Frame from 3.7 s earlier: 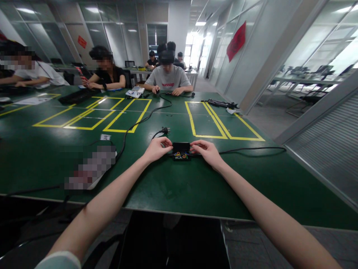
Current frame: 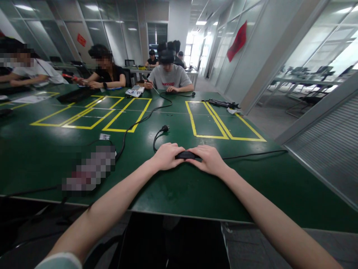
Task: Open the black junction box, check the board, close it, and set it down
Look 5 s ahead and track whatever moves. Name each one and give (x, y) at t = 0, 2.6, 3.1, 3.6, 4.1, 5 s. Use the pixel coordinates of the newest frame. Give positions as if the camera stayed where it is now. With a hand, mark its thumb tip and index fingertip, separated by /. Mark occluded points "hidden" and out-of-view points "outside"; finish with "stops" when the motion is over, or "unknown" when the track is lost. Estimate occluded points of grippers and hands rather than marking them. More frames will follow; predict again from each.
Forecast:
black junction box base: (187, 158) (250, 144) (238, 144) (226, 144) (182, 173) (181, 174)
black junction box lid: (187, 154) hidden hidden hidden hidden (180, 148)
circuit board with black power cord: hidden (259, 141) (247, 142) (236, 143) (181, 166) (184, 162)
left hand: (184, 160)/(184, 155) (182, 158)/(185, 152) (182, 158)/(185, 154) (183, 157)/(186, 150) (184, 177)/(182, 162) (178, 159)/(180, 157)
right hand: (185, 161)/(184, 154) (256, 138)/(261, 140) unknown

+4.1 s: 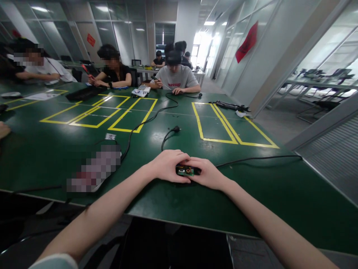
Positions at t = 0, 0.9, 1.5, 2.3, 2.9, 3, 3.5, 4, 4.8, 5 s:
circuit board with black power cord: (186, 170) (189, 165) (189, 167) (189, 167) (187, 164) (188, 163) (186, 162) (187, 160) (188, 166) (187, 168)
left hand: (190, 183)/(188, 166) (183, 162)/(186, 161) (181, 166)/(184, 165) (182, 165)/(182, 165) (179, 163)/(177, 163) (179, 163)/(178, 163) (180, 163)/(180, 163) (182, 159)/(183, 160) (181, 167)/(179, 167) (180, 169)/(178, 169)
right hand: (183, 177)/(177, 169) (195, 167)/(194, 162) (196, 165)/(194, 165) (195, 169)/(194, 167) (196, 166)/(194, 162) (195, 168)/(194, 158) (188, 185)/(191, 176) (194, 165)/(198, 163) (196, 164)/(189, 162) (195, 167)/(188, 165)

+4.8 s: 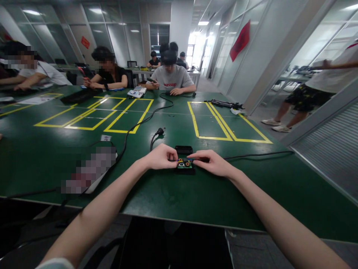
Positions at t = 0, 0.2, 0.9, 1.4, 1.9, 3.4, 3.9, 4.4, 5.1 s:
black junction box base: (186, 171) (186, 171) (184, 171) (184, 166) (185, 165) stops
black junction box lid: (184, 149) (184, 149) (184, 149) (184, 149) (184, 149) (184, 150) (185, 151) (185, 157) (186, 157)
left hand: (177, 165)/(176, 165) (176, 167)/(174, 167) (177, 168)/(175, 168) (178, 164)/(176, 165) (178, 161)/(176, 163) (175, 151)/(174, 150) (178, 151)/(174, 150) (179, 152)/(175, 152) (185, 157)/(182, 157)
right hand: (192, 162)/(185, 160) (191, 165)/(185, 163) (191, 166)/(186, 165) (192, 163)/(193, 163) (191, 164)/(198, 166) (191, 152)/(191, 151) (192, 153)/(190, 148) (192, 151)/(191, 152) (185, 161)/(184, 158)

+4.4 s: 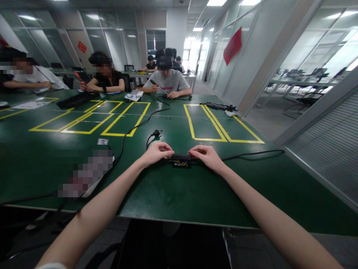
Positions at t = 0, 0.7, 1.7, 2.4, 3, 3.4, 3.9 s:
black junction box base: (181, 166) (182, 164) (182, 163) (182, 163) (181, 159) (183, 161) (245, 117)
black junction box lid: (181, 158) (182, 159) (182, 158) (182, 159) (182, 156) (183, 159) (246, 114)
left hand: (176, 154)/(172, 154) (182, 158)/(179, 159) (180, 162)/(183, 159) (180, 165)/(182, 156) (179, 162)/(180, 155) (179, 163)/(185, 155) (184, 172)/(187, 159)
right hand: (188, 153)/(188, 154) (182, 163)/(181, 159) (183, 164)/(184, 160) (183, 167)/(182, 159) (183, 162)/(182, 156) (182, 165)/(188, 160) (243, 118)/(253, 122)

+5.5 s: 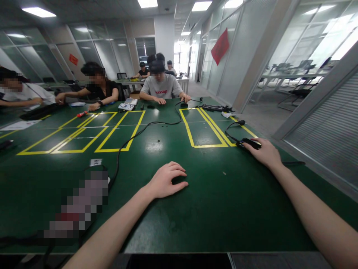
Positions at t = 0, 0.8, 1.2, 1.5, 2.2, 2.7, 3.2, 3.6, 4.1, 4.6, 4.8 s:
black junction box base: (251, 145) (241, 148) (203, 164) (187, 192) (187, 192) (187, 192) (187, 192) (187, 192) (187, 192) (187, 192) (188, 181)
black junction box lid: (252, 143) hidden hidden hidden (186, 162) stops
circuit board with black power cord: hidden (251, 146) (211, 158) (183, 185) (184, 184) (184, 180) (185, 179) (183, 176) (183, 173) (185, 182) (185, 179)
left hand: (188, 184)/(189, 179) (188, 182)/(188, 180) (186, 179)/(188, 171) (184, 193)/(179, 180) (184, 200)/(185, 176) (184, 195)/(184, 173) (175, 179)/(177, 176) (172, 176)/(174, 174) (173, 172)/(172, 176) (176, 183)/(174, 185) (175, 180)/(176, 181)
right hand: (243, 144)/(248, 143) (241, 145)/(247, 145) (205, 162)/(205, 157) (182, 193)/(176, 183) (185, 189)/(180, 179) (185, 183)/(180, 173) (188, 183)/(181, 173) (188, 179)/(181, 169) (194, 172)/(193, 173) (197, 182)/(197, 185) (196, 181)/(195, 183)

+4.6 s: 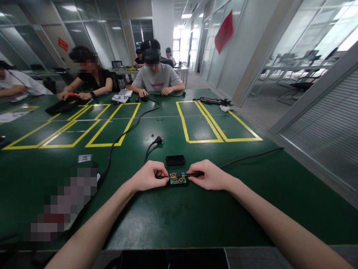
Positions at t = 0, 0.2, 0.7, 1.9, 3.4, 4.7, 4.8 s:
black junction box base: (178, 184) (178, 180) (177, 180) (176, 181) (177, 177) stops
black junction box lid: (176, 160) (176, 160) (176, 160) (176, 160) (176, 162) (177, 173) (177, 173)
left hand: (168, 180)/(166, 182) (167, 177)/(168, 178) (166, 176)/(167, 178) (165, 179)/(166, 179) (166, 163)/(167, 162) (163, 166)/(167, 165) (167, 166)/(168, 167)
right hand: (189, 178)/(189, 181) (189, 177)/(188, 179) (186, 176)/(185, 177) (184, 175)/(184, 176) (185, 164)/(182, 162) (186, 160)/(186, 162) (185, 163)/(185, 163)

